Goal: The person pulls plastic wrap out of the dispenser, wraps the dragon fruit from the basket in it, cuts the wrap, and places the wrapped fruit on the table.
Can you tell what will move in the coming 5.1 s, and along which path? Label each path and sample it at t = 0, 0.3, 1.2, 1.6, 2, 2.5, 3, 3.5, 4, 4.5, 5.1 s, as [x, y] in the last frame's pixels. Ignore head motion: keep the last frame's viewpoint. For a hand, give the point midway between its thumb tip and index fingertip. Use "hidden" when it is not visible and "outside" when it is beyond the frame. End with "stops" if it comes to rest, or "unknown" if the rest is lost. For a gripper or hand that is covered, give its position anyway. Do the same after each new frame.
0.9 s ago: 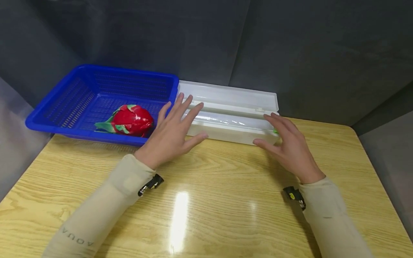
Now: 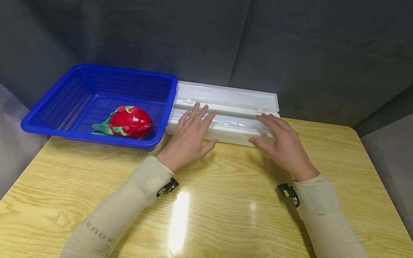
left hand: [221, 126] [216, 123] [206, 124] [205, 125] [206, 126] [204, 124] [202, 124] stops

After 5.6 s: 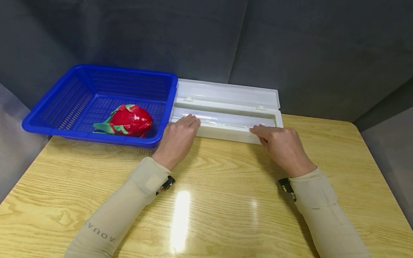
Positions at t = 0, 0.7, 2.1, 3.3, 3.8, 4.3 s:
left hand: [202, 124] [200, 124] [199, 121] [201, 117] stops
right hand: [259, 133] [261, 132] [265, 127] [270, 124] [271, 123] [274, 122]

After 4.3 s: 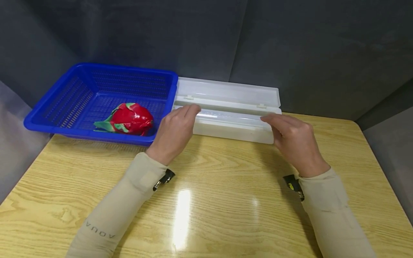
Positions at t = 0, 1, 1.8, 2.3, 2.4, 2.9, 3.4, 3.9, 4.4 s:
right hand: [274, 121] [275, 119] [277, 120] [279, 119] [279, 119] [282, 118] [283, 118] [285, 117] [286, 116]

